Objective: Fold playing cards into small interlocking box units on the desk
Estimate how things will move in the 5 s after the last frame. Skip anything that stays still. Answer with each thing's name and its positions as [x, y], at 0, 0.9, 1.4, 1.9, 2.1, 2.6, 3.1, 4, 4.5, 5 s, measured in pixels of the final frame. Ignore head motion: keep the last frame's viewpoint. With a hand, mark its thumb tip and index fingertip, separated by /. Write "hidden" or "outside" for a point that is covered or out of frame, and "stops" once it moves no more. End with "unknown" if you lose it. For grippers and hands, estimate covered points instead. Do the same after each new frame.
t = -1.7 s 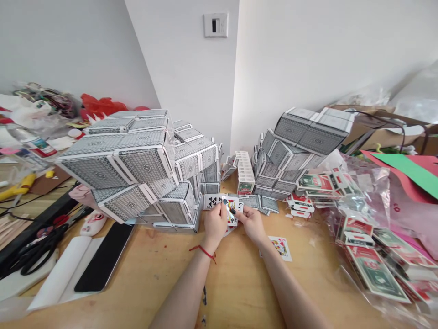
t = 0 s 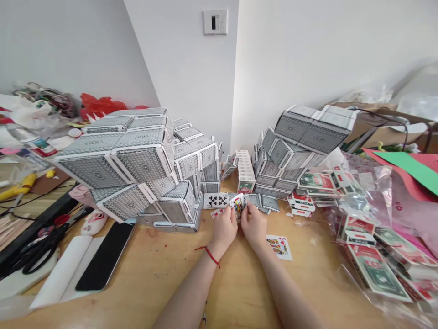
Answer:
folded face playing cards: [237, 205] [236, 209] [231, 216] [229, 219] [229, 217] [230, 209] [229, 210] [232, 213] [232, 217] [230, 219]
left hand: [233, 211]/[234, 216] [232, 210]/[232, 220] [232, 207]/[234, 213] [234, 205]/[235, 204] [234, 204]/[233, 205] [222, 203]/[225, 198] [220, 204]/[222, 201] [225, 207]/[227, 202] [225, 207]/[227, 205] [224, 206]/[228, 207]
right hand: [244, 208]/[242, 204] [241, 204]/[239, 213] [234, 210]/[235, 219] [229, 217]/[231, 221] [230, 213]/[230, 218] [235, 207]/[231, 210] [233, 208]/[231, 203] [237, 208]/[237, 207] [237, 210]/[236, 209] [235, 207]/[235, 212]

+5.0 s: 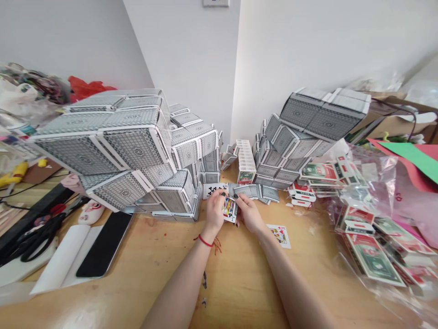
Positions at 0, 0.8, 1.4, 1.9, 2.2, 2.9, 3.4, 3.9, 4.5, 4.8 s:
folded face playing cards: [230, 209] [231, 208] [232, 207] [227, 209] [232, 198] [233, 202] [232, 201] [231, 201] [232, 204] [229, 207]

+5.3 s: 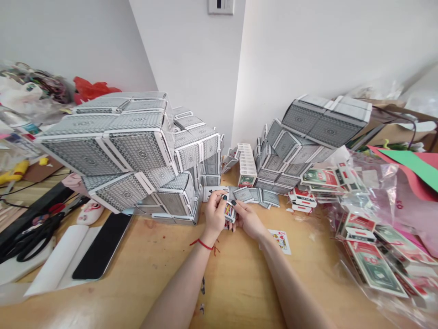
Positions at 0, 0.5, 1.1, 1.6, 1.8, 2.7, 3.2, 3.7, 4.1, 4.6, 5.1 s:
folded face playing cards: [229, 212] [231, 206] [232, 212] [228, 209] [229, 206] [237, 203] [236, 202] [234, 204] [233, 207] stops
right hand: [233, 204]/[231, 209] [234, 204]/[228, 205] [232, 204]/[228, 209] [231, 210]/[223, 207] [234, 204]/[229, 203] [248, 203]/[242, 200] [241, 204]/[242, 194] [240, 205]/[237, 201] [238, 203]/[235, 202] [237, 207]/[229, 202] [236, 208]/[228, 198]

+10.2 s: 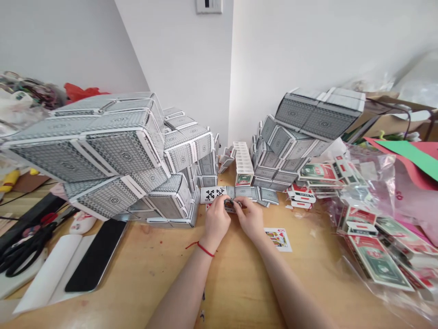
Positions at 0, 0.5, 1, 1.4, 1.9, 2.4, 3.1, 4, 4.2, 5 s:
left hand: [222, 207]/[229, 198] [222, 209]/[232, 200] [227, 204]/[226, 194] [225, 203]/[229, 199] [226, 203]/[230, 195] [228, 202]/[230, 201] [223, 208]/[234, 194] [229, 202]/[232, 193] [229, 201]/[231, 195] [224, 198]/[224, 193]
right hand: [236, 205]/[233, 203] [241, 204]/[235, 206] [242, 198]/[240, 198] [240, 200]/[236, 197] [238, 198]/[237, 201] [238, 201]/[237, 202] [244, 200]/[242, 200] [241, 197]/[240, 197] [241, 197]/[240, 197] [240, 198]/[237, 199]

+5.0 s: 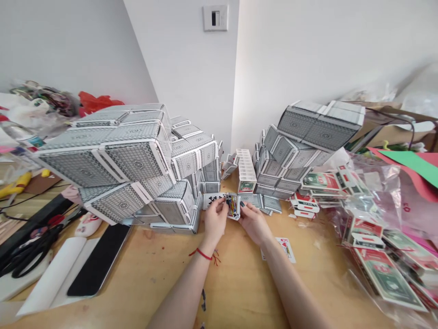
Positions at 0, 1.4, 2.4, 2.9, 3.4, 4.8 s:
left hand: [227, 205]/[227, 199] [217, 205]/[216, 199] [236, 220]/[236, 222] [234, 222]/[233, 226] [235, 223]/[233, 228] [243, 220]/[237, 200]
right hand: [243, 205]/[239, 206] [247, 202]/[243, 200] [244, 204]/[241, 198] [239, 209]/[237, 199] [237, 210]/[235, 201] [245, 212]/[243, 196]

